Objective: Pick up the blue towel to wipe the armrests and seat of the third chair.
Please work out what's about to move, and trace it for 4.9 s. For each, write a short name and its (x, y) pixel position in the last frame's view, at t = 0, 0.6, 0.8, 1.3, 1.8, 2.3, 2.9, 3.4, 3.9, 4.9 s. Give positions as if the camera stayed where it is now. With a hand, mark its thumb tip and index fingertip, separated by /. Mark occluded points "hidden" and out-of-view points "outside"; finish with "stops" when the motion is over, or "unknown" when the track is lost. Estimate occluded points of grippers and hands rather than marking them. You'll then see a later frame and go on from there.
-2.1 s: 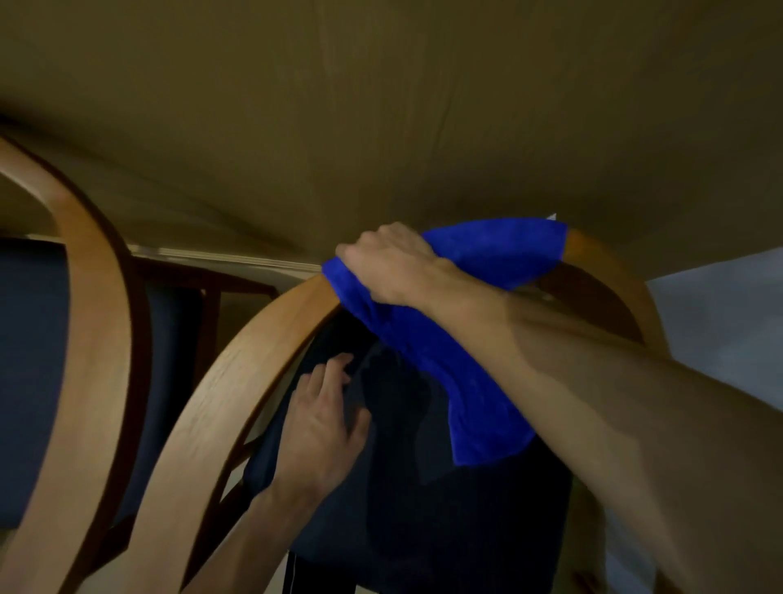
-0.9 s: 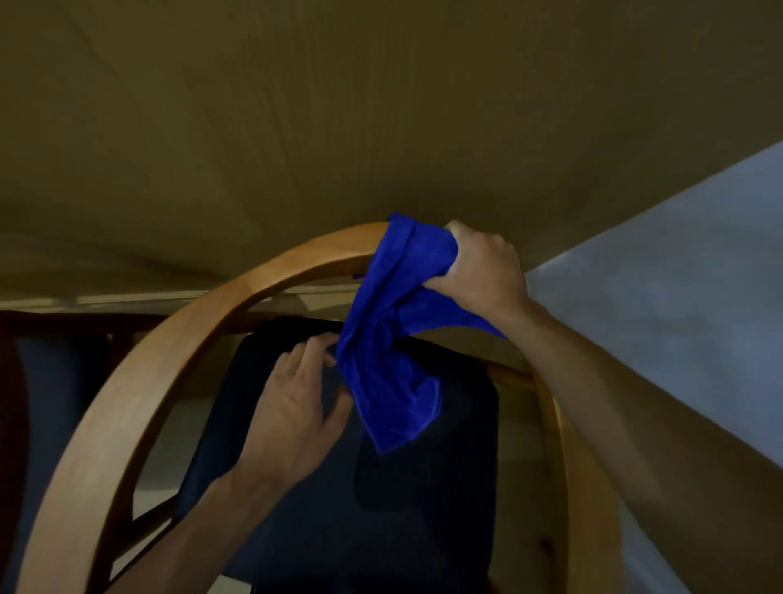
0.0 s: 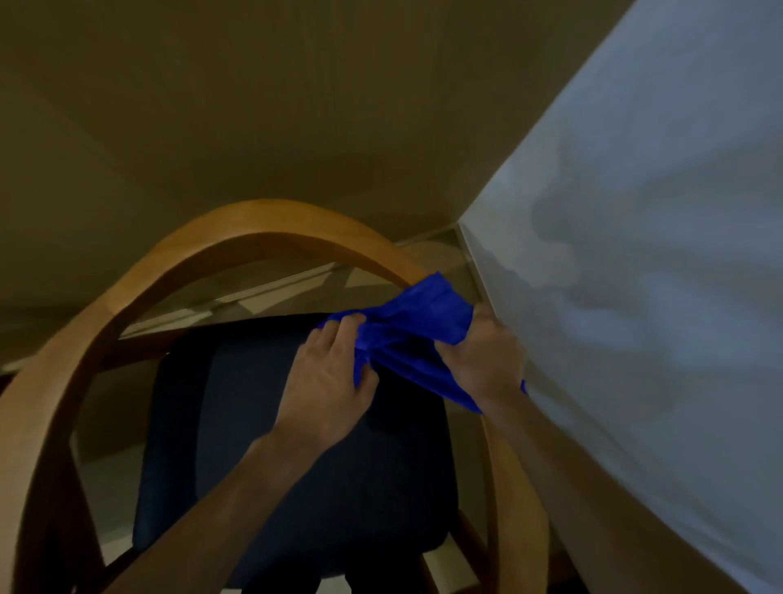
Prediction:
blue towel: (418, 333) (448, 406) (433, 386) (267, 286) (178, 340) (13, 450) (38, 564) (25, 551) (103, 399) (60, 455)
left hand: (374, 365)/(365, 314) (380, 382)/(369, 322) (337, 383)/(321, 324) (88, 392)/(24, 336) (9, 526)/outside outside outside outside outside outside
right hand: (439, 334)/(468, 324) (459, 425)/(508, 404) (435, 346)/(471, 314) (237, 273)/(227, 220) (129, 349)/(107, 322) (12, 571)/outside outside (27, 569)/outside (102, 381)/(60, 357) (82, 429)/outside

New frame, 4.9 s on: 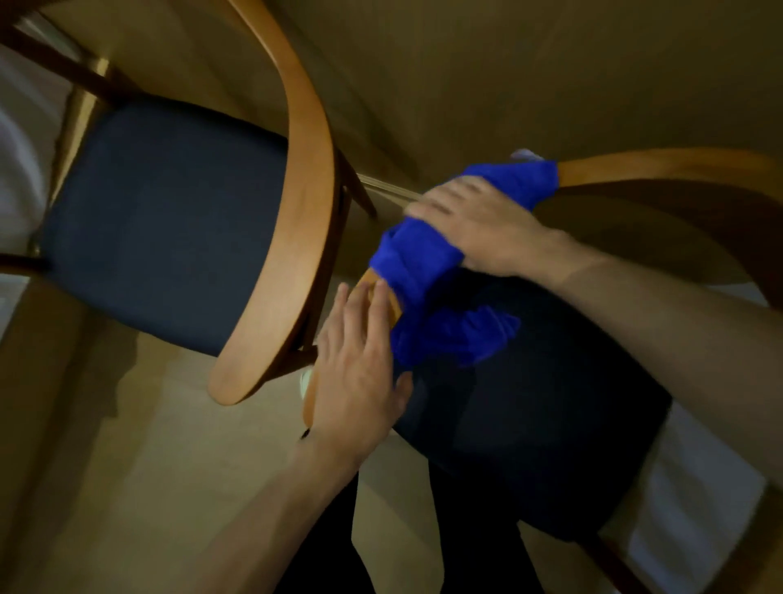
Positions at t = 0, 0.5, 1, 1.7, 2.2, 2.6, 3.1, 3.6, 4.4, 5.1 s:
blue towel: (434, 263) (513, 215) (389, 314) (456, 231) (558, 220) (731, 246) (763, 437) (731, 550) (660, 490) (663, 429)
left hand: (415, 374)/(384, 276) (399, 363)/(353, 266) (308, 461)/(277, 387) (403, 322)/(367, 241) (562, 258)/(561, 161) (750, 295)/outside outside (736, 573)/outside (606, 505)/(679, 484) (637, 400)/(640, 399)
right hand: (456, 255)/(412, 208) (452, 283)/(421, 204) (321, 435)/(297, 439) (476, 242)/(466, 182) (600, 196)/(618, 155) (757, 273)/outside (766, 469)/outside (701, 588)/outside (597, 533)/(598, 542) (687, 444)/(689, 418)

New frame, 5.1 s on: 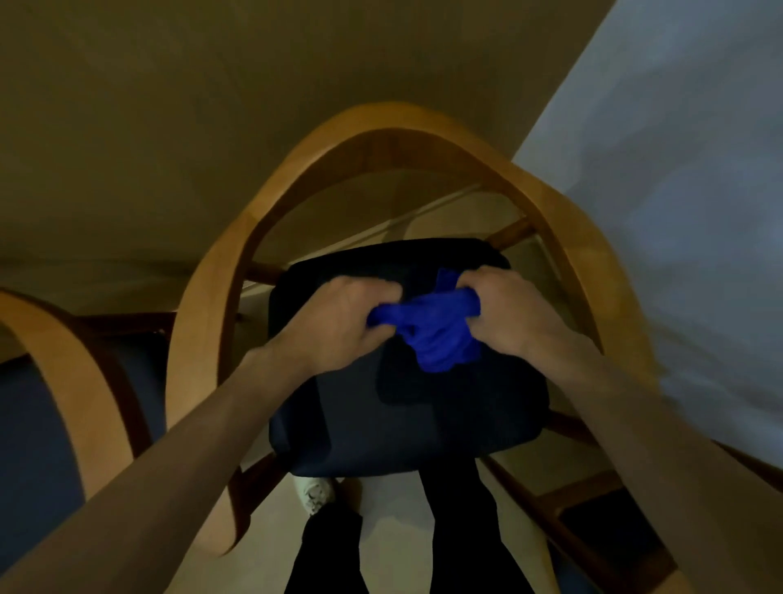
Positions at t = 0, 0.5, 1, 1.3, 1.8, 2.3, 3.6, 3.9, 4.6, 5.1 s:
blue towel: (434, 325) (384, 196) (358, 164) (371, 137) (383, 227) (391, 376) (387, 326) (384, 321) (357, 284) (383, 371)
left hand: (388, 325)/(386, 323) (306, 182)/(293, 184) (242, 114)/(251, 91) (229, 73)/(249, 61) (276, 258)/(295, 224) (321, 456)/(331, 449) (322, 373)/(302, 349) (311, 381)/(292, 360) (299, 379)/(280, 363) (286, 366)/(280, 361)
right hand: (469, 317)/(457, 299) (406, 196)/(437, 141) (440, 125)/(445, 106) (452, 108)/(473, 74) (492, 237)/(481, 242) (472, 448)/(458, 452) (366, 385)/(350, 344) (361, 365)/(345, 333) (320, 304)/(310, 288) (374, 417)/(349, 402)

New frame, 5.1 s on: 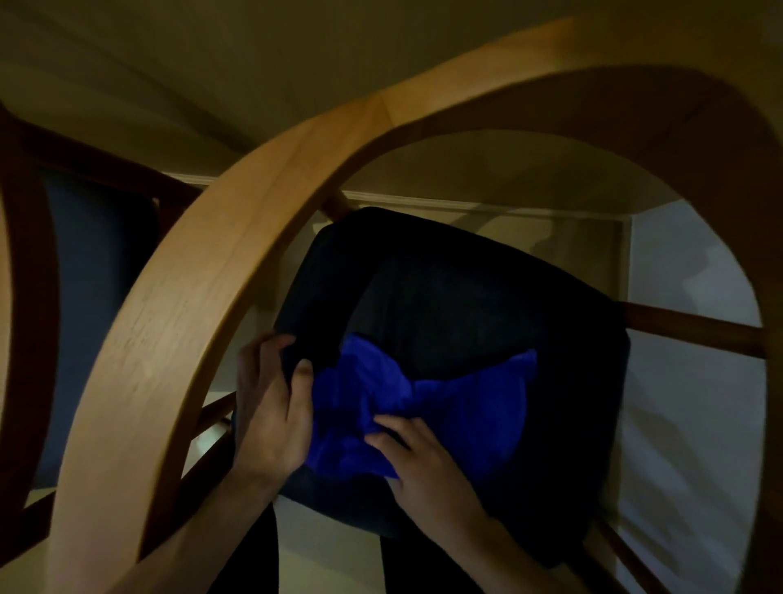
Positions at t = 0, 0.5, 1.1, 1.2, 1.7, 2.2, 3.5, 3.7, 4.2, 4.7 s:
blue towel: (422, 410) (439, 302) (390, 371) (403, 294) (374, 268) (363, 415) (344, 324) (344, 255) (302, 442) (297, 341)
left hand: (308, 356)/(300, 337) (338, 321)/(329, 304) (289, 397)/(284, 362) (286, 416)/(278, 380) (294, 422)/(281, 388) (282, 447)/(276, 402) (286, 460)/(272, 403) (281, 459)/(268, 405) (285, 509)/(266, 464) (263, 554)/(245, 518)
right hand: (382, 464)/(360, 430) (412, 307)/(429, 242) (393, 356)/(362, 331) (406, 273)/(404, 219) (347, 323)/(359, 225) (354, 475)/(353, 417) (321, 370)/(270, 317) (354, 272)/(319, 217) (323, 476)/(285, 437) (289, 340)/(275, 288)

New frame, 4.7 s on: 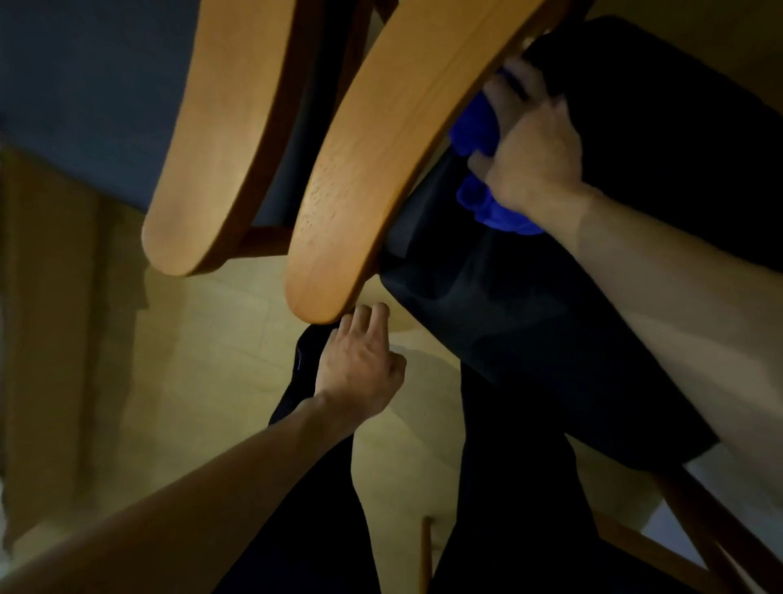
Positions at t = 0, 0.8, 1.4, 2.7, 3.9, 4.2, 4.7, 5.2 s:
blue towel: (483, 159) (476, 193) (434, 321) (516, 359) outside outside (689, 294) (752, 184)
left hand: (396, 347)/(387, 313) (400, 330)/(391, 277) (391, 337)/(397, 298) (449, 322)/(470, 285) (540, 280)/(549, 222) (604, 233)/(621, 170) (614, 234)/(627, 173) (565, 252)/(583, 196)
right hand: (476, 155)/(483, 86) (472, 200)/(476, 135) (460, 346)/(423, 316) (519, 389)/(513, 335) outside (755, 155)/(782, 90) (682, 303)/(682, 239) (709, 217)/(732, 162)

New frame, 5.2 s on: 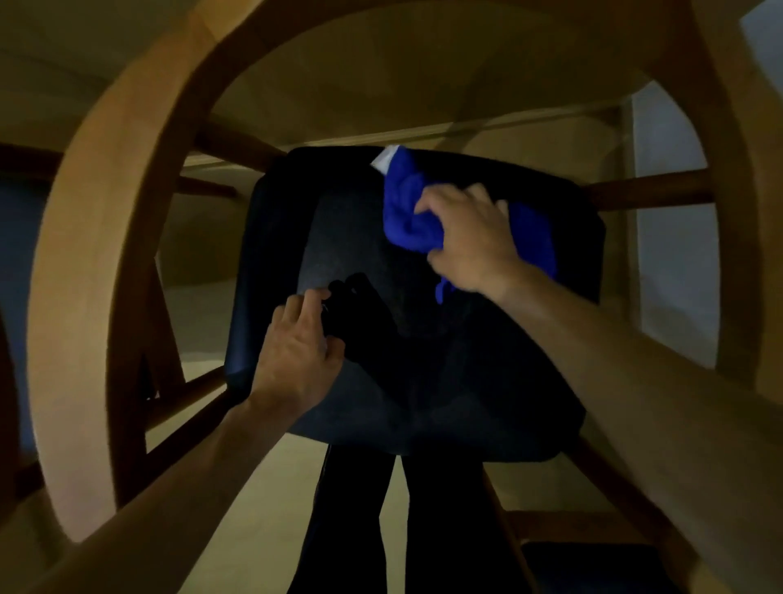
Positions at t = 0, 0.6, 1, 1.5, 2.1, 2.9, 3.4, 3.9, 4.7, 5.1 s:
blue towel: (440, 223) (473, 301) (496, 266) (504, 358) (507, 394) (539, 286) (569, 251) (524, 377) (538, 383) (561, 384)
left hand: (337, 337)/(326, 289) (364, 337)/(360, 290) (394, 340)/(395, 294) (408, 330)/(413, 286) (427, 335)/(434, 295) (464, 331)/(477, 295) (447, 327)/(457, 291) (443, 316)/(451, 279) (451, 306)/(462, 272) (466, 351)/(479, 323)
right hand: (431, 256)/(415, 215) (487, 319)/(465, 275) (497, 316)/(470, 278) (500, 375)/(484, 330) (469, 434)/(462, 364) (527, 319)/(513, 281) (570, 285)/(558, 231) (485, 431)/(462, 407) (514, 414)/(511, 387) (548, 414)/(564, 364)

